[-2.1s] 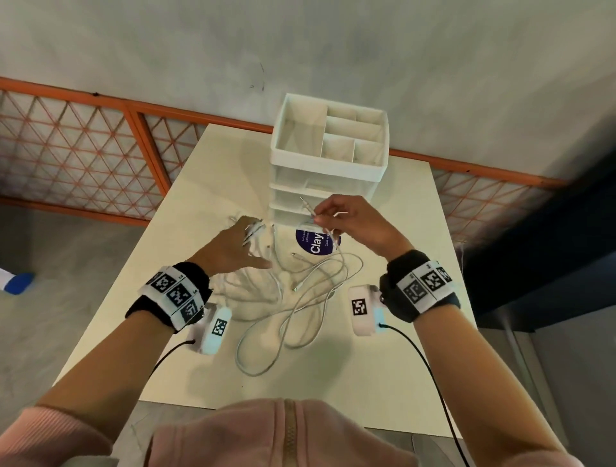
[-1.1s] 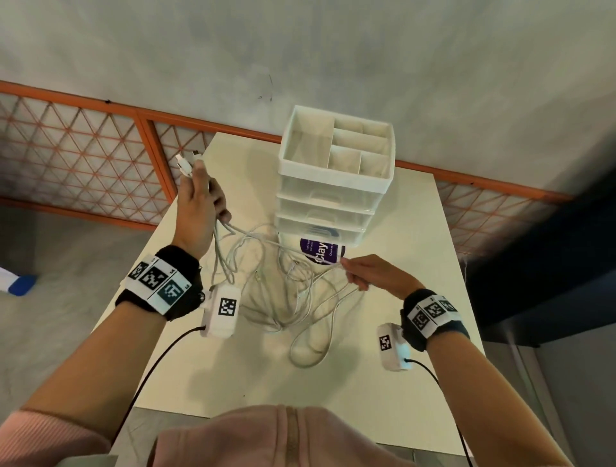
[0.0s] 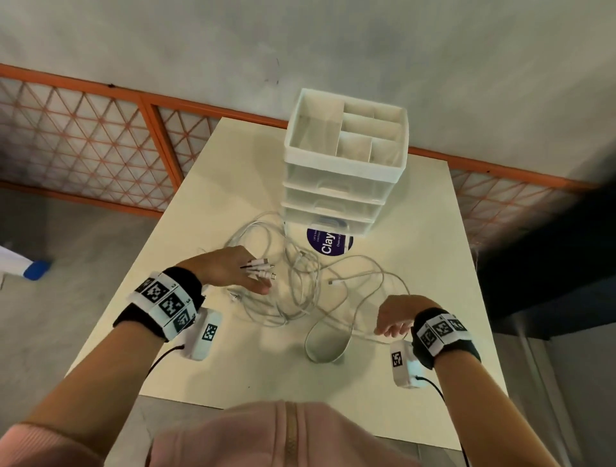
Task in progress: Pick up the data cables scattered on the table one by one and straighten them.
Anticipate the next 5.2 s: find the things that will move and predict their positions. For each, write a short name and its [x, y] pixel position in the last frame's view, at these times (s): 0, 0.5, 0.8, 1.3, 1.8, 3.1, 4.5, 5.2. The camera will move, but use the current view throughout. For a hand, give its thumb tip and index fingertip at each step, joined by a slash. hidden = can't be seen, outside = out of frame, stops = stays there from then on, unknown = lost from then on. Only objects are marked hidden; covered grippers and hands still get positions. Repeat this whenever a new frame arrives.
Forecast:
bunch of white data cables: [287, 277] [278, 277] [283, 276] [303, 269] [305, 275] [276, 256] [296, 278] [296, 278]
left hand: [268, 294]/[263, 290] [276, 253]/[255, 255] [282, 249]/[262, 252] [324, 229]/[303, 231] [324, 201]/[321, 221] [261, 143]/[267, 181] [312, 209]/[311, 223] [318, 216]/[324, 222]
right hand: [376, 331]/[386, 334] [323, 261]/[319, 259] [354, 259]/[359, 257] [385, 168]/[389, 167] [323, 212]/[338, 207] [293, 279]/[300, 276] [326, 192]/[318, 184] [325, 200]/[317, 188]

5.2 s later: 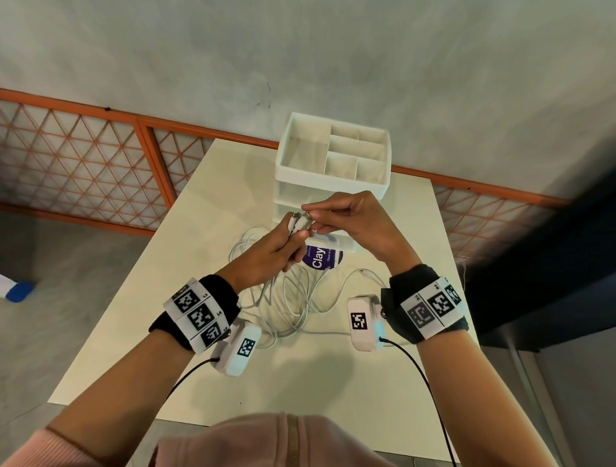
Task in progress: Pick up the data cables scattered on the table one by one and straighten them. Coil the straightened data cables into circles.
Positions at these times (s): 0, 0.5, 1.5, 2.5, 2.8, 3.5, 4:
bunch of white data cables: [287, 289] [286, 287] [284, 277] [294, 274] [313, 261] [296, 252] [286, 225]
left hand: [307, 229]/[313, 235] [311, 230]/[312, 231] [286, 190]/[286, 211] [287, 194]/[269, 228] [264, 187]/[247, 219] [302, 209]/[305, 228] [260, 176]/[264, 194]
right hand: [313, 215]/[306, 204] [307, 213]/[308, 210] [277, 253]/[278, 263] [309, 192]/[325, 235] [320, 199]/[339, 237] [299, 200]/[297, 212] [274, 228]/[303, 246]

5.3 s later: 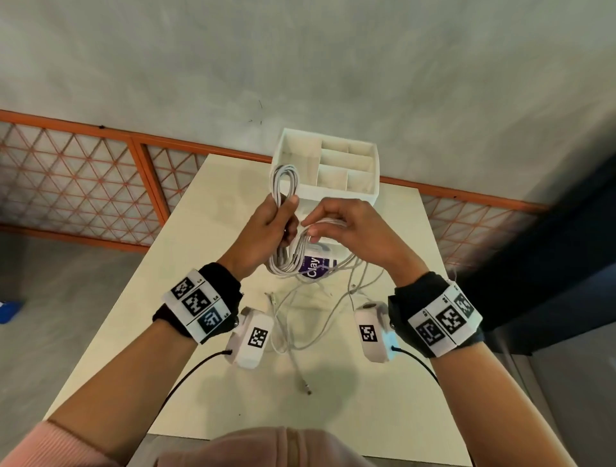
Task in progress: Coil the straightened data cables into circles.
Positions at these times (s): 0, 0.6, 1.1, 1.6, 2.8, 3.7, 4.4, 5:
bunch of white data cables: [286, 246] [291, 236] [300, 245] [311, 250] [282, 228] [257, 210] [247, 208] [250, 212]
left hand: [298, 196]/[293, 217] [307, 213]/[299, 235] [306, 214]/[309, 244] [327, 237]/[312, 266] [298, 208]/[297, 243] [253, 174]/[268, 200] [240, 181]/[248, 198] [248, 177]/[248, 197]
right hand: [307, 229]/[304, 224] [296, 237]/[317, 214] [325, 216]/[328, 237] [303, 213]/[325, 197] [295, 225]/[292, 197] [280, 246]/[263, 215] [282, 265]/[265, 222] [293, 274]/[272, 256]

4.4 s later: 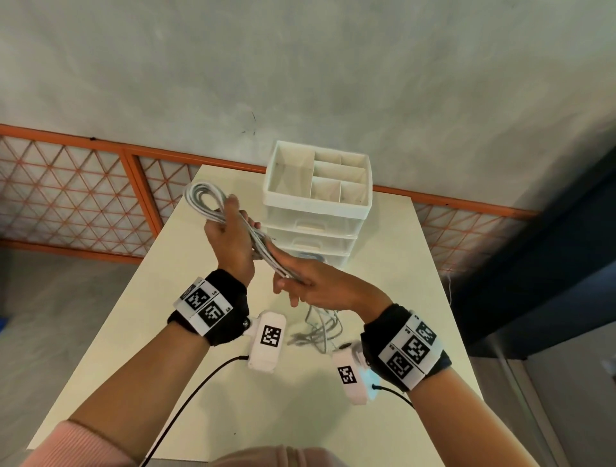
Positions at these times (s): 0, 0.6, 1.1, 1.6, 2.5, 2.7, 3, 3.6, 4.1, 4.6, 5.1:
bunch of white data cables: [241, 223] [244, 227] [281, 236] [292, 241] [300, 262] [299, 265] [304, 267] [296, 265] [282, 243] [289, 250] [297, 246]
left hand: [234, 196]/[242, 213] [241, 192]/[242, 212] [292, 205]/[296, 231] [309, 215]/[320, 249] [281, 216]/[322, 270] [323, 231]/[324, 267] [325, 270]/[312, 283] [316, 265]/[303, 282] [289, 220]/[291, 250] [304, 228]/[306, 253] [313, 222]/[324, 230]
right hand: [277, 280]/[259, 236] [288, 289]/[266, 271] [312, 236]/[306, 228] [299, 234]/[330, 210] [301, 233]/[310, 217] [299, 230]/[314, 207] [297, 242]/[319, 209] [322, 245]/[326, 230] [321, 220]/[311, 232] [305, 247]/[298, 242] [314, 239]/[300, 227]

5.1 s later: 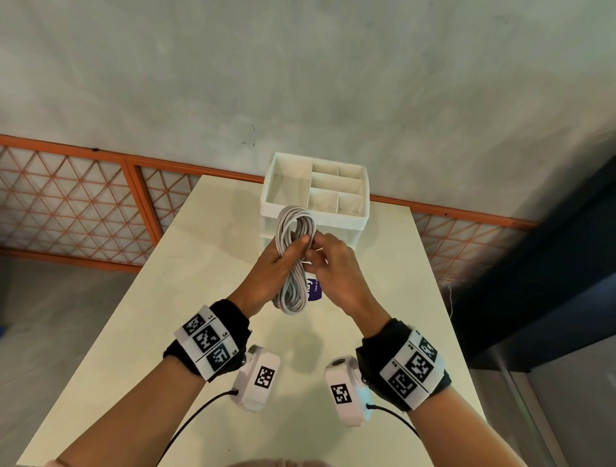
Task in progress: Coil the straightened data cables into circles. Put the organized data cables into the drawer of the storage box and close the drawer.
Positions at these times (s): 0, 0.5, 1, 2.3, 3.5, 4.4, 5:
bunch of white data cables: [293, 258] [290, 261] [293, 255] [296, 289] [336, 293] [316, 258] [319, 267]
translucent plastic drawer: [273, 243] [273, 243] [273, 243] [273, 243] [273, 243] [297, 216] [293, 204]
left hand: [308, 234]/[319, 242] [305, 234]/[314, 252] [305, 232]/[314, 257] [292, 210]/[283, 245] [291, 245]/[303, 255] [293, 272]/[307, 280] [294, 271]/[305, 281]
right hand: [310, 251]/[295, 239] [309, 246]/[301, 253] [273, 275]/[281, 247] [283, 311]/[295, 317] [326, 283]/[332, 309] [300, 250]/[314, 272] [302, 247]/[311, 269]

